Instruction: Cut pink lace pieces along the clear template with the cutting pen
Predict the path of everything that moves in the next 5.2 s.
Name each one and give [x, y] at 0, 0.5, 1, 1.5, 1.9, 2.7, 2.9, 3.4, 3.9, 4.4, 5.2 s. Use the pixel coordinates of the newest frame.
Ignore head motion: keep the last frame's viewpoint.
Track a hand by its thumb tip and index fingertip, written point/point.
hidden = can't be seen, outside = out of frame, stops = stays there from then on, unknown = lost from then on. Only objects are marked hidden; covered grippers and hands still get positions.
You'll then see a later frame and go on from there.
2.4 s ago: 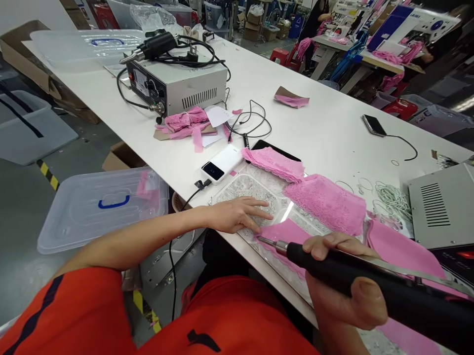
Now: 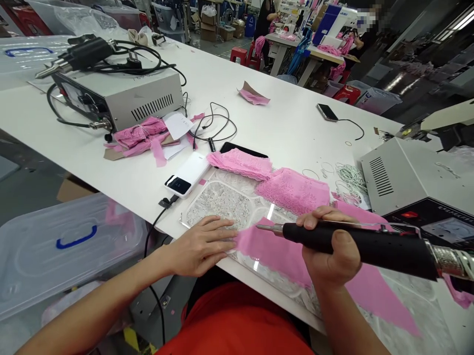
black cutting pen with metal tip: [363, 246] [359, 244] [391, 247] outside outside outside outside outside outside outside [459, 278]
left hand: [225, 253]/[240, 249] [225, 255]/[240, 252] [223, 254]/[239, 251] [253, 261]/[268, 260] [288, 286]/[300, 279] [293, 294]/[301, 286] [295, 301]/[304, 289] [294, 302]/[306, 290] [295, 303]/[304, 289] [297, 304]/[304, 289] [262, 263]/[271, 253]
right hand: [335, 232]/[327, 222] [335, 232]/[325, 221] [358, 228]/[350, 217] [435, 262]/[422, 247] [441, 268]/[425, 251] [462, 282]/[441, 263] outside/[448, 282] outside/[444, 287] [469, 306]/[444, 285] [449, 288]/[433, 270] [405, 252]/[396, 241]

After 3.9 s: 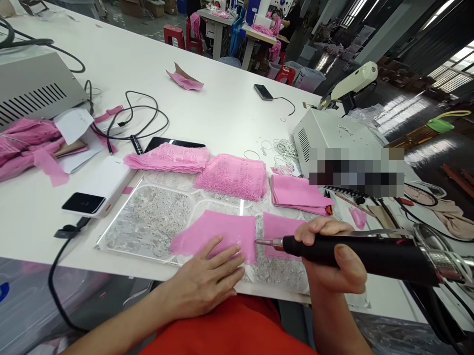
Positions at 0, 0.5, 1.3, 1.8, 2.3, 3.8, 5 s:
black cutting pen with metal tip: [367, 254] [358, 243] [328, 227] [313, 221] [289, 220] [243, 228] [385, 232]
left hand: [237, 288]/[245, 272] [238, 289]/[245, 271] [199, 265]/[207, 250] [189, 267]/[196, 254] [179, 281]/[186, 264] [169, 295]/[175, 274] [260, 271]/[268, 259]
right hand: [337, 246]/[324, 234] [328, 234]/[319, 224] [299, 215]/[294, 207] [283, 210]/[279, 205] [269, 209]/[264, 204] [221, 222]/[219, 216] [361, 219]/[351, 210]

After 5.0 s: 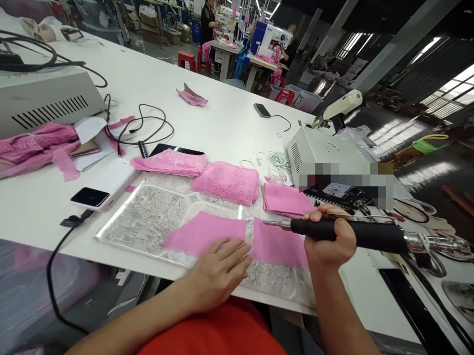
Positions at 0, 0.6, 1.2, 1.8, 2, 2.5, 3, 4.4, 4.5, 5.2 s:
black cutting pen with metal tip: [357, 234] [349, 225] [348, 222] [415, 251] [412, 249] [441, 262] outside [450, 280] [444, 276] [428, 267]
left hand: [246, 270]/[254, 259] [262, 272]/[265, 255] [262, 269]/[267, 254] [259, 266]/[267, 255] [259, 266]/[267, 255] [260, 266]/[270, 256] [262, 268]/[274, 258] [260, 268]/[269, 258] stops
right hand: [337, 222]/[329, 214] [324, 213]/[319, 207] [326, 210]/[323, 206] [384, 235]/[377, 229] [383, 233]/[374, 228] [406, 243]/[395, 236] [441, 286]/[428, 274] [407, 259]/[399, 252] [404, 256]/[397, 248] [392, 251]/[386, 244]

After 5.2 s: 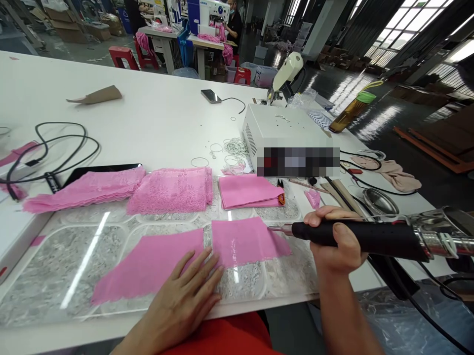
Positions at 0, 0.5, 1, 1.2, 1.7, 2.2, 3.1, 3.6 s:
black cutting pen with metal tip: [367, 237] [346, 224] [333, 218] [327, 217] [320, 217] [305, 218] [302, 222] [298, 220]
left hand: [217, 289]/[226, 270] [219, 294]/[225, 272] [218, 294]/[222, 273] [218, 297]/[224, 275] [220, 302]/[223, 276] [221, 304]/[222, 277] stops
right hand: [335, 227]/[329, 220] [311, 216]/[305, 209] [296, 212]/[293, 209] [289, 214]/[284, 207] [278, 214]/[274, 209] [260, 218]/[255, 211] [256, 224]/[251, 215] [254, 224]/[248, 216]

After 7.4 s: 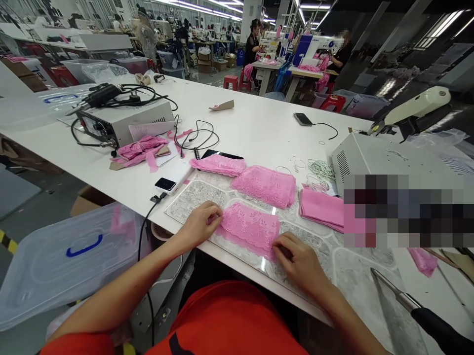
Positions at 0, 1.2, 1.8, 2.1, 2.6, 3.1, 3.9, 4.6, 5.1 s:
left hand: [219, 217]/[221, 220] [213, 217]/[217, 221] [211, 228]/[217, 226] [211, 223]/[216, 227] [212, 221]/[214, 226] [213, 223]/[214, 227] [266, 250]/[267, 257] [263, 241]/[264, 245] [265, 244]/[264, 244]
right hand: [275, 246]/[274, 251] [276, 248]/[276, 256] [276, 262]/[272, 261] [278, 261]/[272, 264] [275, 254]/[272, 261] [279, 262]/[273, 265] [285, 247]/[277, 246] [278, 252]/[269, 247] [275, 242]/[272, 250]

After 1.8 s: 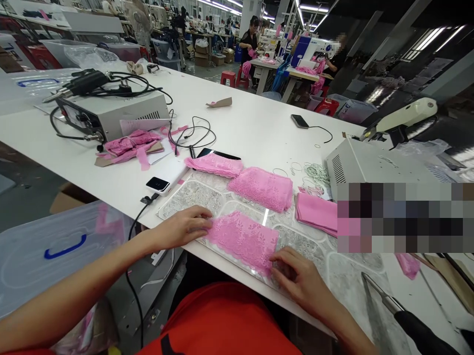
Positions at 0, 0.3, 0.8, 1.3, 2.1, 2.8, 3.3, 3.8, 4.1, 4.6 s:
pink lace piece: [243, 238] [242, 237] [243, 236] [244, 239] [246, 233] [244, 231] [246, 228] [244, 232] stops
left hand: [207, 233]/[213, 231] [207, 228]/[212, 232] [208, 225]/[210, 230] [209, 227]/[210, 231] [264, 256]/[264, 263] [260, 246]/[261, 251] [262, 250]/[261, 249] [258, 265]/[265, 255] [260, 260]/[262, 263] [259, 258]/[263, 262]
right hand: [273, 268]/[269, 268] [275, 267]/[269, 270] [272, 260]/[269, 268] [276, 269]/[270, 271] [282, 253]/[274, 252] [275, 258]/[266, 253] [272, 248]/[269, 255] [274, 254]/[269, 255] [276, 265]/[269, 265] [270, 269]/[268, 272]

